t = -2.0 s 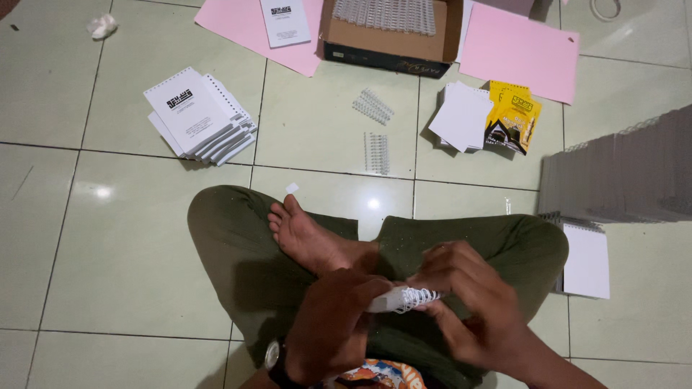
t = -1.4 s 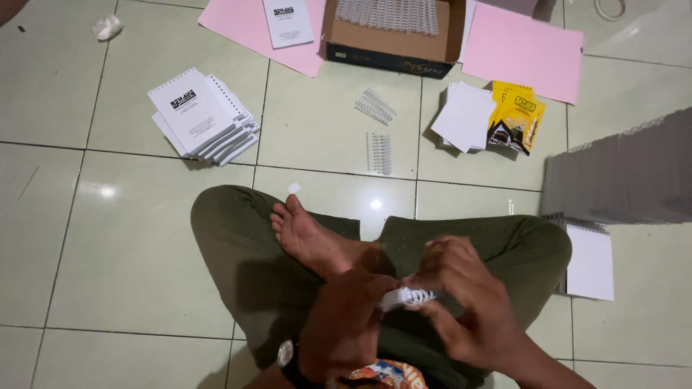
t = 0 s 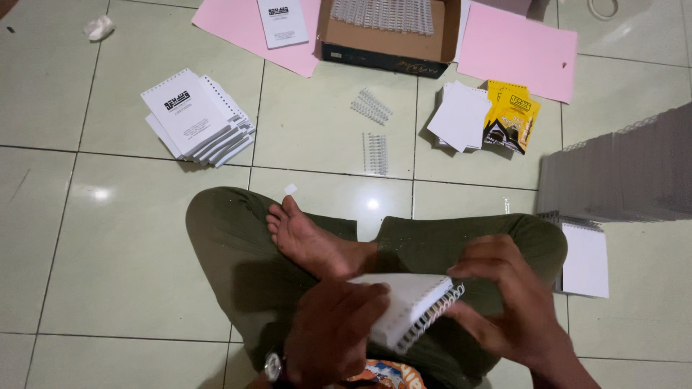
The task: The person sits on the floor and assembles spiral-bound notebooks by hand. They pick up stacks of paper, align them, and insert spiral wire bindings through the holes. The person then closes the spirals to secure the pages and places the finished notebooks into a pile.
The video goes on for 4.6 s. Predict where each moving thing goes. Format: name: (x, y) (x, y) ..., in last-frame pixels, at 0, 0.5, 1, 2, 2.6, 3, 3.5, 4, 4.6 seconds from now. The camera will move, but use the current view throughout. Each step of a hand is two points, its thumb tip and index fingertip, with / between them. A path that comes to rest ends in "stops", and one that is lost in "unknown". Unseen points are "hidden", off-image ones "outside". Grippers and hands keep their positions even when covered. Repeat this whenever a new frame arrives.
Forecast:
white spiral-bound notebook: (402, 306) (373, 312) (375, 303) (405, 303) (392, 290) (393, 284) (396, 279) (425, 272) (476, 276)
left hand: (365, 318)/(385, 301) (402, 343)/(402, 339) (394, 338)/(395, 317) (389, 314)/(402, 291) (376, 294)/(384, 272) (382, 284)/(394, 254) (383, 278)/(387, 260) (404, 267)/(406, 251) (461, 274)/(453, 264)
right hand: (441, 308)/(455, 273) (452, 306)/(462, 293) (439, 306)/(444, 297) (412, 302)/(408, 288) (409, 294)/(425, 282) (406, 275)/(410, 263) (409, 268)/(430, 266) (448, 263)/(451, 254) (492, 262)/(492, 256)

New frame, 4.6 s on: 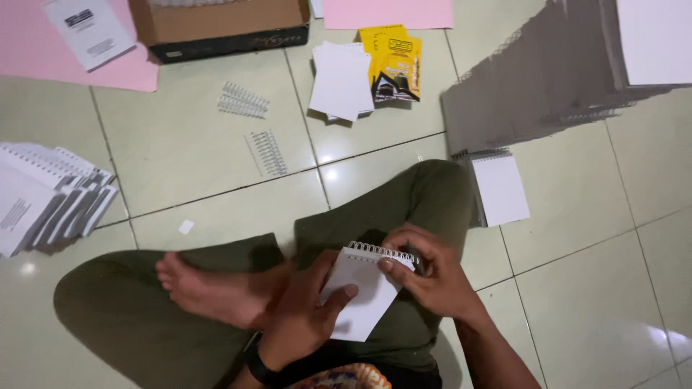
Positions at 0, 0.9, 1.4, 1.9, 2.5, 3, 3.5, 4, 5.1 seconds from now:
white spiral-bound notebook: (363, 291) (418, 300) (523, 235) (502, 191) (501, 192) (501, 184) stops
stack of punched white pages with black logo: (15, 205) (15, 205) (15, 205) (15, 205) (15, 205) (15, 205) (15, 205) outside (161, 139)
left hand: (356, 287)/(352, 270) (422, 288)/(425, 273) (515, 252)/(492, 228) (502, 216)/(471, 192) (499, 237)/(467, 193) (398, 236)/(412, 214) (39, 228)/(0, 192) (40, 224)/(14, 191) (147, 153)/(130, 141)
right hand: (382, 263)/(382, 254) (441, 270)/(442, 265) (534, 222)/(539, 214) (512, 182)/(519, 167) (513, 191)/(509, 170) (467, 183)/(472, 168) (59, 202)/(47, 186) (26, 195)/(39, 182) (177, 149)/(176, 128)

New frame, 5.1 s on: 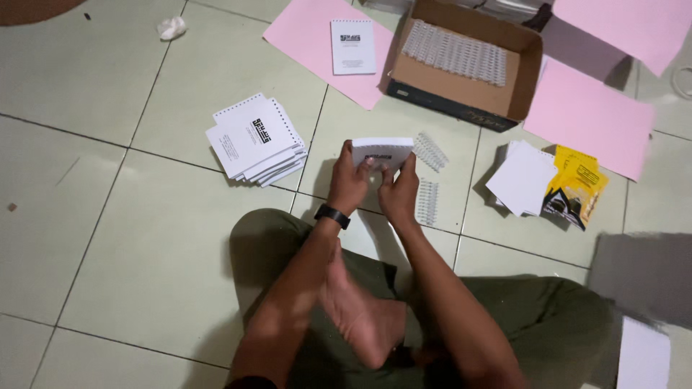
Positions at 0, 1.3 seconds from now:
stack of punched white pages with black logo: (381, 155) (423, 226)
left hand: (370, 160)/(360, 145) (423, 227)/(406, 202)
right hand: (387, 167)/(398, 152) (584, 224)/(580, 197)

